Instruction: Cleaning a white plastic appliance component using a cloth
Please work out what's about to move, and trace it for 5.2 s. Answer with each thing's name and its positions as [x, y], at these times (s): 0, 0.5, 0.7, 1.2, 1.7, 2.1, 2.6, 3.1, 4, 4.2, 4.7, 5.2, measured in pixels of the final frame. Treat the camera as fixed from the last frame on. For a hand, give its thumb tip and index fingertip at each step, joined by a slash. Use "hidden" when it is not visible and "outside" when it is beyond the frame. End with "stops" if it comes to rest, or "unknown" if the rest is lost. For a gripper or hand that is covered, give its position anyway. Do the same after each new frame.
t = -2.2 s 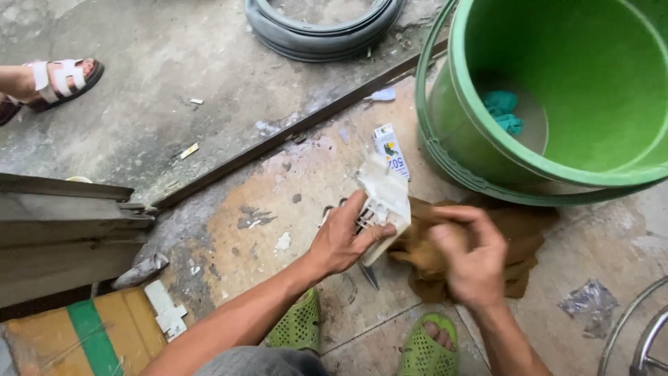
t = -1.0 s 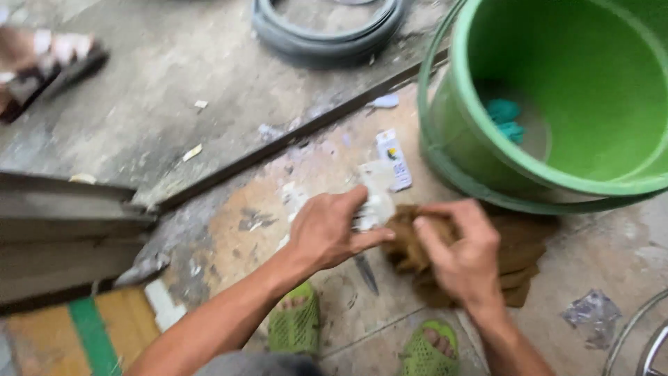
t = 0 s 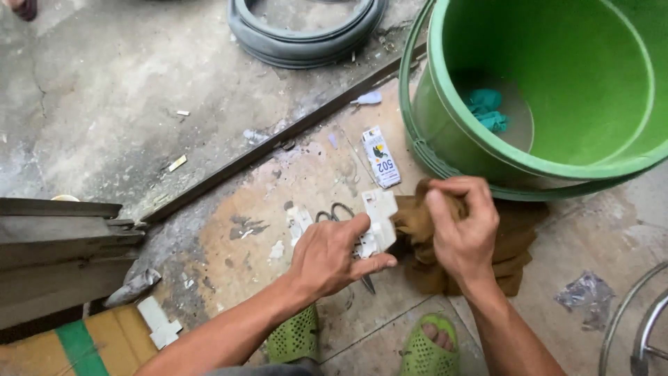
white plastic appliance housing: [376, 225] [373, 229] [380, 234] [365, 242] [364, 249] [359, 240] [358, 233] [361, 217] [362, 234] [363, 237] [356, 227] [336, 184]
brown cloth: [501, 240] [482, 246] [497, 247] [485, 246] [480, 243] [481, 247] [447, 240] [492, 250] [432, 244] [483, 242] [471, 244] [417, 248]
left hand: [394, 264]/[356, 249] [391, 266]/[361, 249] [388, 271]/[357, 255] [369, 239]/[353, 245] [356, 250]/[341, 252] [352, 232]/[349, 239] [355, 227]/[337, 238] [357, 216]/[335, 223] [357, 228]/[347, 230] [357, 224]/[353, 232] [354, 215]/[344, 227] [316, 172]/[321, 188]
right hand: [430, 193]/[432, 189] [388, 215]/[386, 195] [441, 194]/[424, 190] [388, 236]/[392, 223] [397, 209]/[398, 207] [386, 239]/[390, 230] [413, 231]/[419, 219] [392, 212]/[398, 202] [428, 202]/[431, 199] [397, 214]/[400, 202] [378, 224]/[382, 221] [402, 237]/[406, 218]

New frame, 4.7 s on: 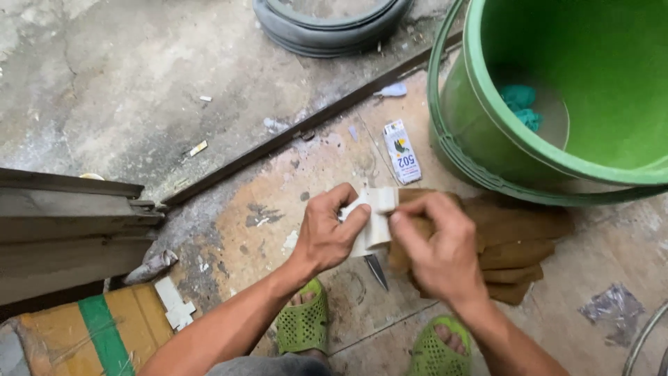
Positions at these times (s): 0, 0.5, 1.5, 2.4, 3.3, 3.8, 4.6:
white plastic appliance housing: [374, 219] [355, 174] [375, 205] [351, 194] [351, 226] [352, 205] [350, 205]
brown cloth: [496, 242] [437, 244] [494, 239] [449, 227] [460, 235] [469, 236] [458, 240]
left hand: [372, 207]/[361, 218] [335, 161]/[340, 177] [363, 177]/[364, 188] [294, 160]/[336, 164] [357, 188]/[352, 197] [328, 167]/[338, 179] [341, 182]/[343, 183]
right hand: [397, 218]/[401, 215] [422, 232]/[426, 212] [407, 193]/[411, 188] [460, 222]/[461, 223] [369, 277]/[368, 222] [397, 230]/[404, 227] [367, 268]/[368, 251]

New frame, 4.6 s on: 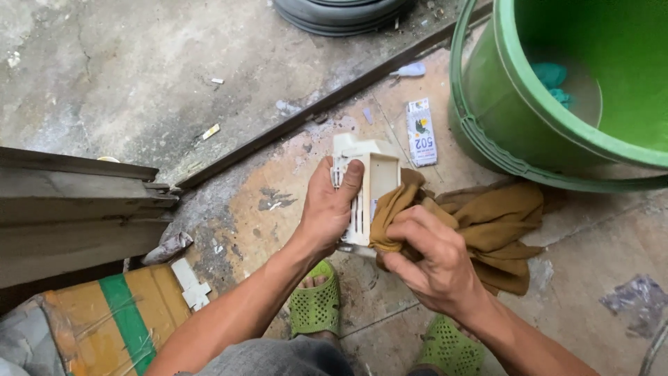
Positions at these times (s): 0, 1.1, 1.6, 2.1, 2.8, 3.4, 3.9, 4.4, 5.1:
white plastic appliance housing: [365, 190] [372, 197] [381, 190] [392, 191] [378, 190] [376, 205] [379, 202] [371, 199] [369, 182]
brown cloth: [478, 228] [457, 218] [491, 226] [496, 221] [490, 223] [494, 222] [500, 224] [491, 226] [481, 227]
left hand: [356, 166]/[358, 168] [353, 175]/[365, 178] [394, 206]/[382, 196] [405, 219]/[389, 211] [395, 196]/[378, 200] [379, 193]/[373, 212] [396, 203]/[380, 212] [378, 182]/[366, 198] [375, 176]/[366, 189]
right hand: [380, 254]/[382, 237] [425, 230]/[427, 227] [402, 232]/[416, 225] [414, 221]/[426, 217] [408, 226]/[427, 208] [404, 225]/[412, 219] [417, 208]/[424, 210] [400, 216]/[413, 216] [395, 230]/[405, 235]

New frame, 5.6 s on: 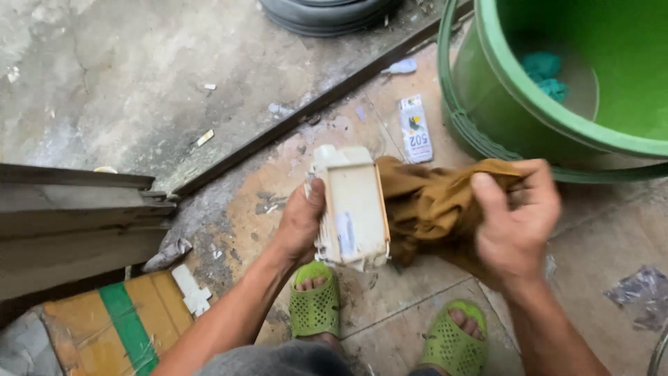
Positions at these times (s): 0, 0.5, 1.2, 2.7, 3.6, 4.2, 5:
white plastic appliance housing: [351, 207] [340, 188] [357, 185] [337, 177] [344, 183] [355, 189] [297, 167]
brown cloth: [449, 211] [442, 210] [468, 219] [444, 198] [454, 215] [463, 217] [546, 263]
left hand: [317, 184]/[354, 178] [288, 168]/[341, 167] [333, 165]/[346, 165] [291, 147]/[334, 146] [313, 159]/[333, 160] [322, 167]/[352, 167] [264, 172]/[292, 150]
right hand: [481, 182]/[496, 173] [457, 216]/[471, 205] [376, 212]/[388, 209] [416, 225]/[416, 210] [372, 250]/[395, 245] [377, 242]/[384, 245] outside

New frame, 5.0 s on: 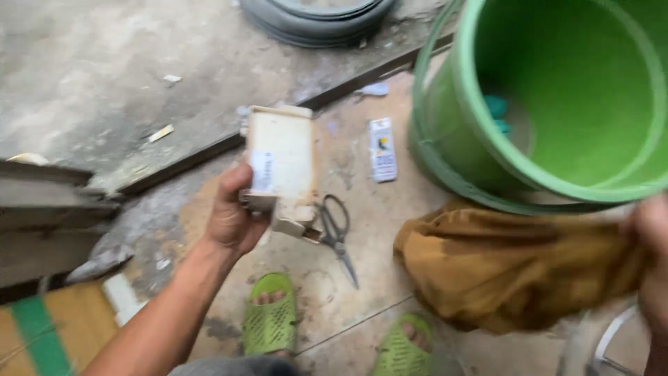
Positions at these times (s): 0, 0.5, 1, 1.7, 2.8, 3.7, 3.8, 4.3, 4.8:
white plastic appliance housing: [282, 169] [260, 215] [323, 263] [331, 210] [353, 184] [343, 184] [342, 185] [314, 171] [322, 175]
brown cloth: [511, 266] [517, 242] [542, 312] [498, 278] [481, 268] [474, 262] [475, 263] [462, 259] [462, 259]
left hand: [248, 173]/[277, 151] [227, 236]/[251, 195] [292, 282]/[321, 226] [286, 202]/[329, 192] [321, 185]/[355, 177] [314, 195]/[344, 170] [319, 192]/[342, 176] [309, 208]/[314, 161] [312, 194]/[320, 174]
right hand: [646, 213]/[629, 235] [478, 151]/[474, 149] [455, 221]/[447, 208] [491, 302]/[507, 252] [378, 262]/[391, 247] [352, 258]/[368, 247] [348, 256]/[365, 246] [338, 278]/[350, 236] [341, 261]/[343, 244]

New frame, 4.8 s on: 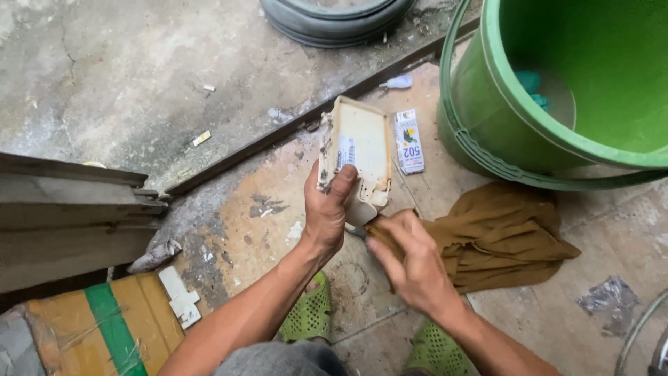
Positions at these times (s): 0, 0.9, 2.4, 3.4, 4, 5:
white plastic appliance housing: [358, 159] [357, 148] [359, 146] [340, 142] [355, 145] [358, 141]
left hand: [351, 173]/[353, 161] [330, 158]/[349, 141] [347, 174]/[354, 147] [330, 157]/[335, 137] [349, 154]/[346, 151] [366, 197]/[344, 134]
right hand: [372, 243]/[373, 229] [377, 224]/[391, 197] [369, 238]/[378, 222] [382, 230]/[396, 227] [366, 229]/[371, 218] [382, 224]/[391, 211]

